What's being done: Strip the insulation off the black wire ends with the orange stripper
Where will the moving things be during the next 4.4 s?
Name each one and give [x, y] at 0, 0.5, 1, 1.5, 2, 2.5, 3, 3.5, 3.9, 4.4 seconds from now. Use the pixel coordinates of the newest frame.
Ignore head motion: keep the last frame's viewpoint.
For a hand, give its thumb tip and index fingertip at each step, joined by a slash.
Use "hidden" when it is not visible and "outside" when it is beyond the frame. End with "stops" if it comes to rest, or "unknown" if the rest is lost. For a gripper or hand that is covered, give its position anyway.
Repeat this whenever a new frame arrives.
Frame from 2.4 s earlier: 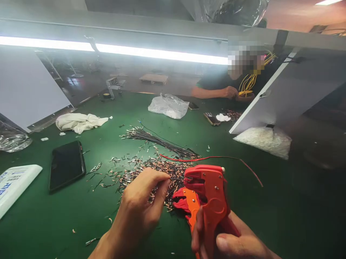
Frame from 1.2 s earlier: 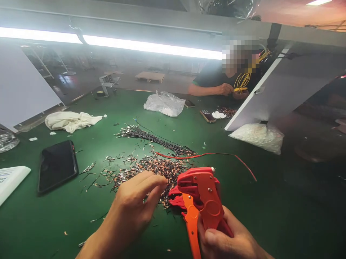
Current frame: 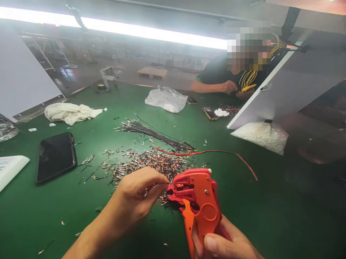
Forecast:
orange and red wire stripper: [209, 212] [208, 205] [207, 211] [209, 212] [213, 205] [216, 182] [219, 180] stops
thin black wire: [149, 189] [130, 190] [109, 191] [106, 192] [101, 199] hidden hidden hidden hidden [128, 211]
left hand: [165, 182]/[170, 190] [163, 182]/[170, 190] [162, 185]/[166, 196] [161, 185]/[168, 193] [159, 179]/[164, 184] [157, 180]/[166, 181] [176, 199]/[178, 198] [181, 207]/[187, 212] [178, 214]/[190, 214] [177, 208]/[188, 211]
right hand: [207, 242]/[198, 256] [206, 241]/[195, 248] [203, 251]/[196, 255] [204, 243]/[200, 253] [221, 238]/[197, 236] [211, 191]/[224, 188] [200, 196]/[192, 192] [194, 199]/[190, 205] [198, 199]/[193, 206] [213, 172]/[206, 178]

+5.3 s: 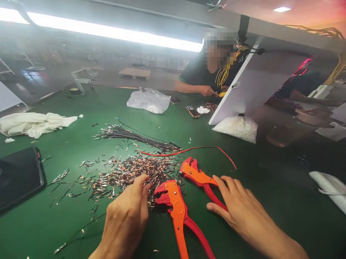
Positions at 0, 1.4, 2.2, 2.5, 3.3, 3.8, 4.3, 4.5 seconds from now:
orange and red wire stripper: [202, 179] [178, 166] [193, 172] [177, 181] [174, 185] [186, 161] [182, 166] [214, 154]
left hand: [146, 186]/[149, 180] [160, 208]/[162, 192] [190, 228]/[183, 212] [183, 208]/[180, 231] unknown
right hand: [208, 199]/[213, 177] [179, 227]/[162, 184] [176, 229]/[164, 195] [164, 227]/[158, 202] [171, 231]/[160, 204] [189, 206]/[176, 194] [187, 188]/[180, 181] [210, 164]/[215, 156]

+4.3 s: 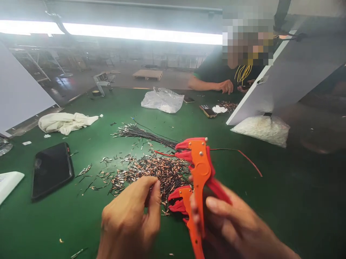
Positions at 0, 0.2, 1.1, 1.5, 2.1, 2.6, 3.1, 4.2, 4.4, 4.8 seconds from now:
orange and red wire stripper: [202, 170] [235, 158] [235, 165] stops
orange and red wire stripper: [189, 210] [189, 210] [200, 219] [185, 192] [179, 190] [183, 186] [189, 189] [233, 163] [231, 165] [198, 189]
left hand: [155, 188]/[158, 188] [154, 186]/[153, 193] [162, 191]/[168, 187] [205, 236]/[201, 243] [187, 222]/[182, 239] [200, 233]/[195, 250] [193, 236]/[181, 241] [159, 202]/[167, 193] [151, 189]/[158, 186] [156, 189]/[162, 193]
right hand: [208, 194]/[198, 185] [231, 169]/[236, 160] [204, 247]/[212, 231] [188, 195]/[186, 205] [185, 209]/[172, 208] [190, 201]/[194, 225] [193, 215]/[186, 231] [218, 212]/[201, 190] [218, 213]/[202, 195] [211, 251]/[184, 218]

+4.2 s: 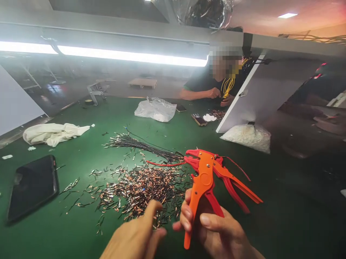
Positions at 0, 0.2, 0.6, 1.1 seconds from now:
orange and red wire stripper: [204, 180] [204, 182] [184, 202] [182, 211]
left hand: [150, 217]/[159, 205] [142, 203]/[149, 199] [145, 203]/[152, 207] [151, 208]/[158, 210]
right hand: [204, 224]/[190, 202] [204, 225]/[191, 207] outside/[173, 232] outside/[168, 237]

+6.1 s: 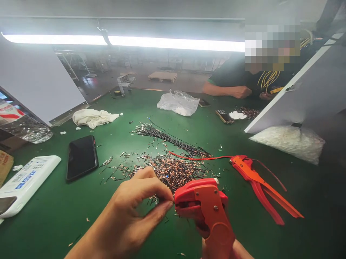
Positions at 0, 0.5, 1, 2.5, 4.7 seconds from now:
orange and red wire stripper: [220, 234] [219, 233] [217, 232] [215, 228] hidden
left hand: [166, 197]/[172, 210] [166, 191]/[173, 204] [165, 189]/[171, 202] [164, 191]/[169, 201] [164, 198]/[167, 211]

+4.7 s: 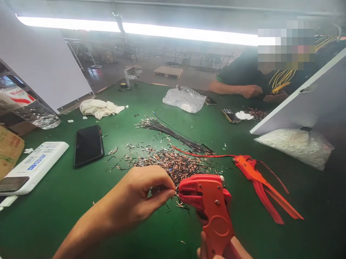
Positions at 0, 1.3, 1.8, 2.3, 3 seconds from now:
thin black wire: [157, 190] [113, 182] [159, 186] [155, 194] [156, 196]
left hand: [170, 187]/[173, 200] [166, 176]/[165, 194] [169, 182]/[166, 199] [169, 190]/[170, 203] [172, 197]/[171, 210]

